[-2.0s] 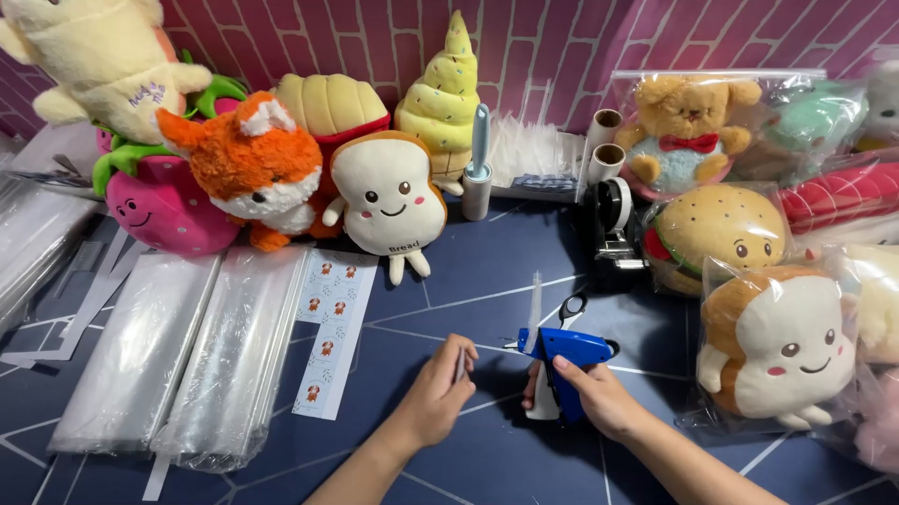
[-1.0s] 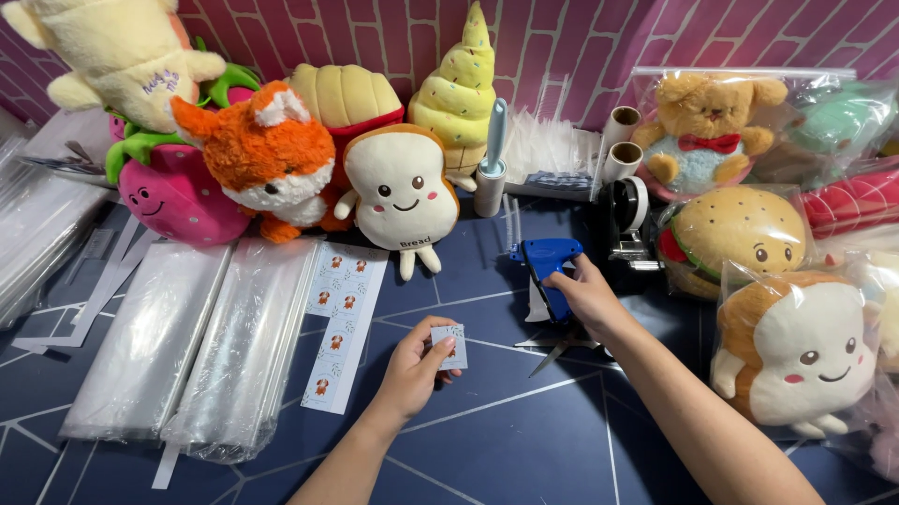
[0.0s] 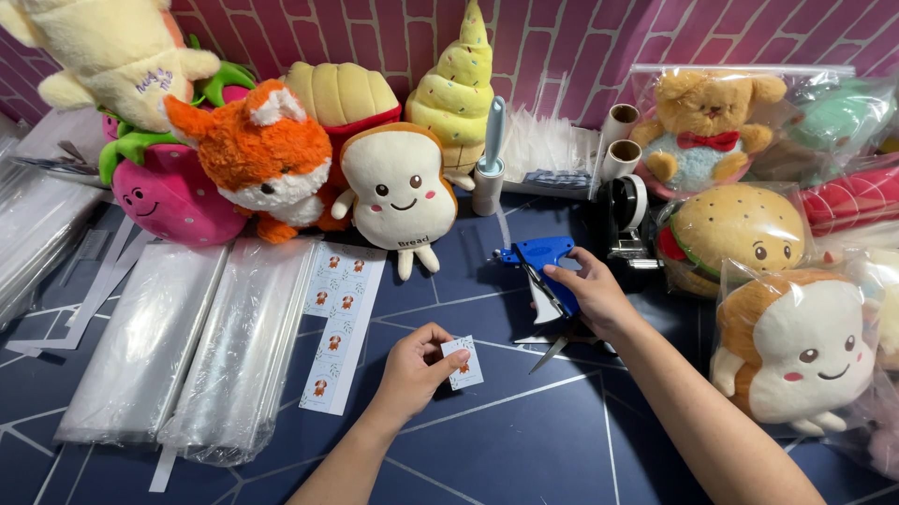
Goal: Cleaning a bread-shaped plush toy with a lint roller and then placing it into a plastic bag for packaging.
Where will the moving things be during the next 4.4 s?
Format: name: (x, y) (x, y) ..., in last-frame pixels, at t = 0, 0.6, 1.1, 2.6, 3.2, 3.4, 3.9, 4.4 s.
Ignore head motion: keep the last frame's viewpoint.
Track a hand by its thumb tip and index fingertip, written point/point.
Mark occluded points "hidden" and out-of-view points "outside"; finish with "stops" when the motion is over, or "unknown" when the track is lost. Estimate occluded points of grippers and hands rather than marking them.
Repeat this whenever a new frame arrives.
blue tagging gun: (544, 261) (557, 272) (557, 309) (554, 314) (569, 305) (575, 310) (578, 313) (559, 356)
small printed paper tag: (462, 362) (453, 364) (456, 367) (456, 367) (456, 367) (456, 367) (458, 367) (465, 343)
left hand: (468, 352)/(456, 356) (457, 356)/(453, 350) (450, 345)/(448, 338) (508, 339)/(510, 347) (442, 330)/(440, 326) (418, 323)/(409, 304) (461, 380)/(450, 356) (475, 344)/(466, 338)
right hand: (546, 267)/(546, 258) (558, 282)/(563, 293) (556, 323)/(543, 318) (557, 328)/(544, 314) (567, 321)/(560, 307) (553, 334)/(558, 310) (562, 331)/(549, 316) (538, 379)/(539, 354)

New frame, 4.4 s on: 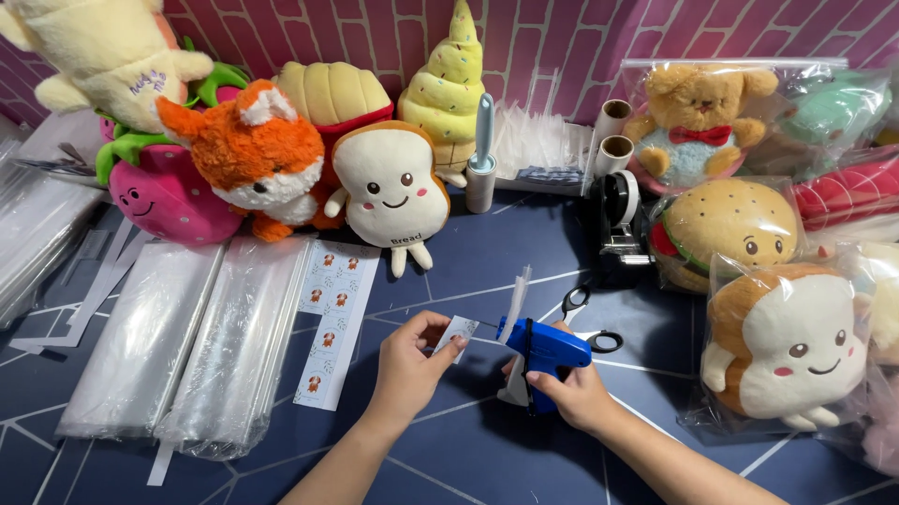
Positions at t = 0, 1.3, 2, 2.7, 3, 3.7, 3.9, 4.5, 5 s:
blue tagging gun: (549, 351) (572, 329) (610, 325) (589, 345) (615, 390) (589, 412) stops
small printed paper tag: (455, 338) (525, 317) (554, 314) (536, 345) (544, 379) (523, 411) (523, 411) (527, 406) (526, 400)
bread-shaped plush toy: hidden (389, 185) (473, 328) (483, 343) (476, 339) stops
left hand: (465, 339)/(457, 334) (379, 209)/(324, 207) (435, 349)/(439, 315) (488, 390)/(510, 376) (478, 379)/(501, 339) (480, 378)/(502, 338) (481, 378)/(504, 338) (483, 377)/(504, 335) (491, 373)/(506, 333)
right hand: (527, 374)/(530, 349) (548, 337)/(533, 335) (573, 338)/(574, 313) (552, 353)/(540, 338) (570, 402)/(562, 395) (548, 421)/(540, 407) (549, 423)/(540, 409) (552, 423)/(546, 413) (549, 417)/(548, 416)

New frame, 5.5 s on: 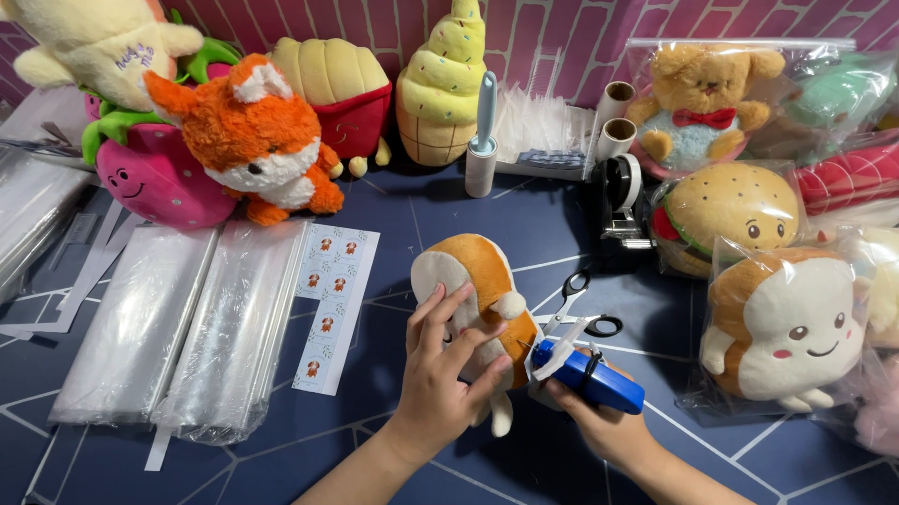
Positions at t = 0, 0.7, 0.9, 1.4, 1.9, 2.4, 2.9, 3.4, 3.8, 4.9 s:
small printed paper tag: (534, 361) (527, 360) (531, 361) (526, 364) (529, 373) (531, 369) (526, 370) (529, 371) (530, 376) (525, 382)
left hand: (508, 358)/(502, 328) (503, 348)/(499, 338) (501, 348)/(500, 338) (502, 350)/(501, 340) (512, 359)/(507, 358) (502, 353)/(506, 341) (505, 354)/(501, 341) (506, 351)/(505, 342) (510, 356)/(510, 355) (508, 373)/(517, 370)

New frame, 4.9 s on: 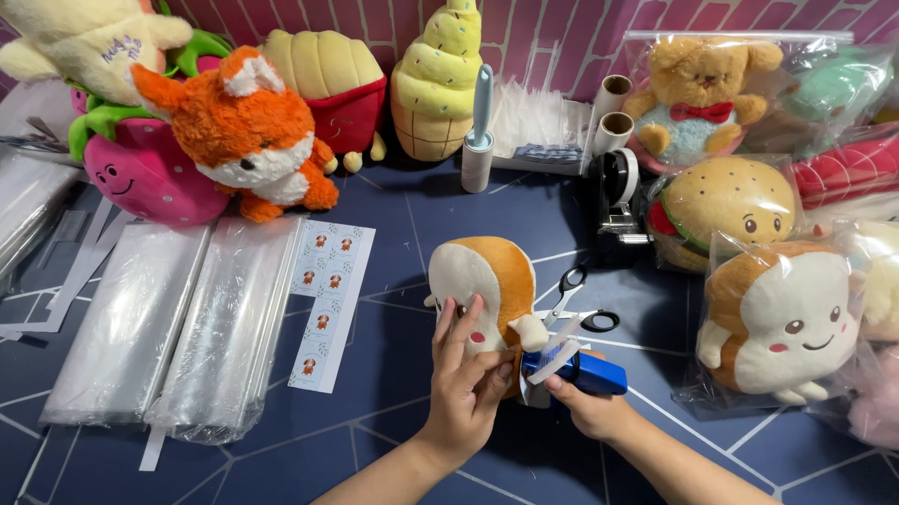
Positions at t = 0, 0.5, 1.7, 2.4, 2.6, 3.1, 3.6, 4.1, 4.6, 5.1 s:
blue tagging gun: (580, 370) (575, 370) (611, 302) (556, 219) (550, 228) stops
small printed paper tag: (523, 377) (521, 381) (525, 369) (508, 359) (504, 349) hidden hidden hidden hidden hidden
bread-shaped plush toy: (482, 307) (478, 304) (477, 304) (456, 295) (447, 290) (477, 276) (462, 282) (462, 277) (454, 274) (453, 275)
left hand: (505, 369)/(514, 365) (507, 374)/(504, 344) (504, 371)/(429, 290) (485, 358)/(402, 291) (484, 350)/(395, 289) (419, 326)/(344, 277) (406, 286)/(407, 282) (434, 310)/(408, 259) (384, 301)/(366, 280) (157, 456)/(169, 454)
right hand: (546, 376)/(537, 372) (539, 380)/(538, 408) (593, 330)/(576, 312) (559, 232)/(592, 192) (568, 246)/(579, 207) (547, 294)/(540, 276) (525, 273)/(513, 264) (518, 287)/(514, 268) (522, 269)/(522, 252) (578, 325)/(579, 335)

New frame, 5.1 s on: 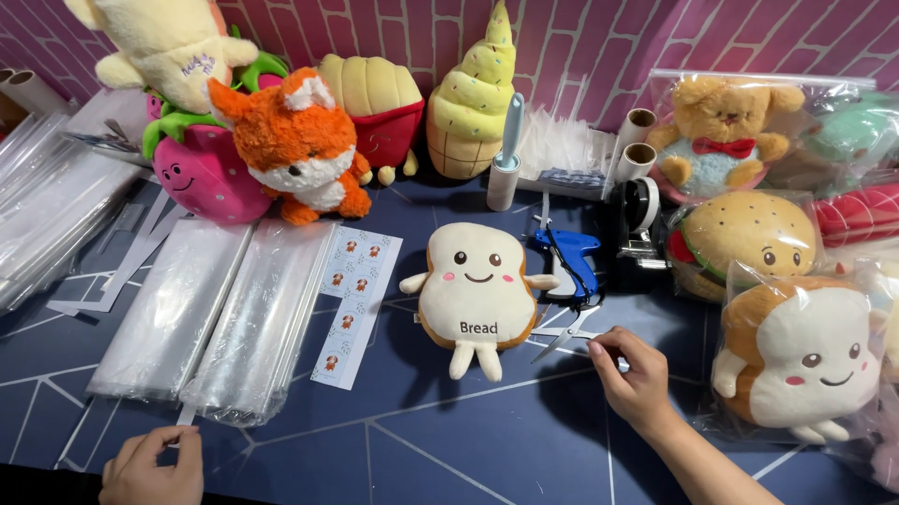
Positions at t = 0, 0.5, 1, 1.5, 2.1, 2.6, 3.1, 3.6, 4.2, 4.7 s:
left hand: (186, 435)/(196, 435) (222, 400)/(207, 385) (228, 380)/(213, 422) (201, 391)/(204, 403) (214, 398)/(193, 397) (210, 401)/(188, 376) (204, 417)/(189, 386) (219, 397)/(208, 401) (209, 391)/(210, 394) (212, 388)/(200, 362)
right hand: (594, 343)/(594, 354) (606, 336)/(602, 347) (599, 341)/(595, 354) (592, 343)/(589, 356) (584, 347)/(583, 357) (583, 346)/(582, 357) (577, 349)/(576, 359) stops

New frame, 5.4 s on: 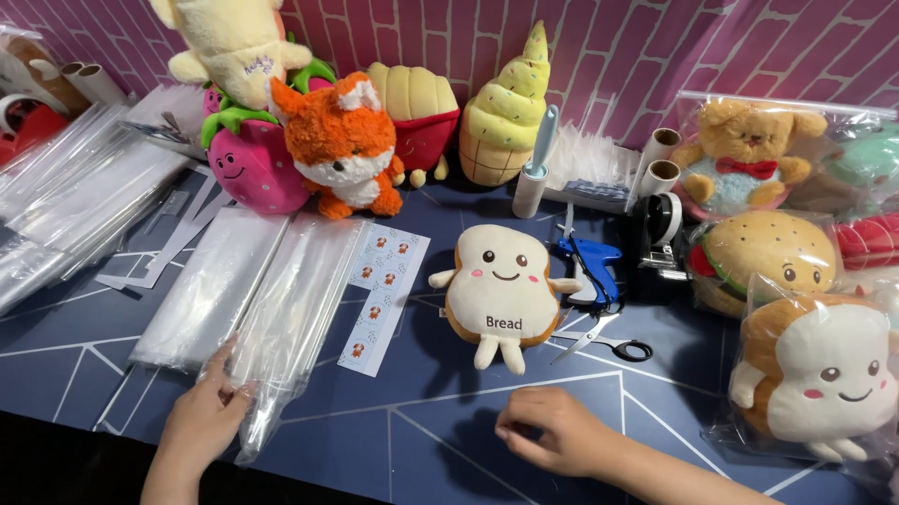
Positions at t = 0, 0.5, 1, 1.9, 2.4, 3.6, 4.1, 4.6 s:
pack of clear plastic bags: (294, 320) (313, 311) (338, 318) (344, 304) (304, 310) (312, 303) stops
single clear plastic bag: hidden hidden hidden (546, 386) (565, 364) (514, 414) (514, 391) (515, 366)
left hand: (249, 386)/(231, 334) (303, 392)/(299, 362) (327, 382)/(346, 353) (398, 321)/(373, 285) (321, 370)/(334, 325) (457, 300)/(433, 247) (434, 286)/(435, 276) (407, 292)/(409, 293)
right hand: (500, 431)/(502, 434) (375, 439)/(370, 391) (425, 409)/(416, 385) (701, 384)/(698, 384) (676, 361)/(672, 359) (593, 364)/(587, 363) (577, 319)/(567, 331) (543, 290)/(537, 301)

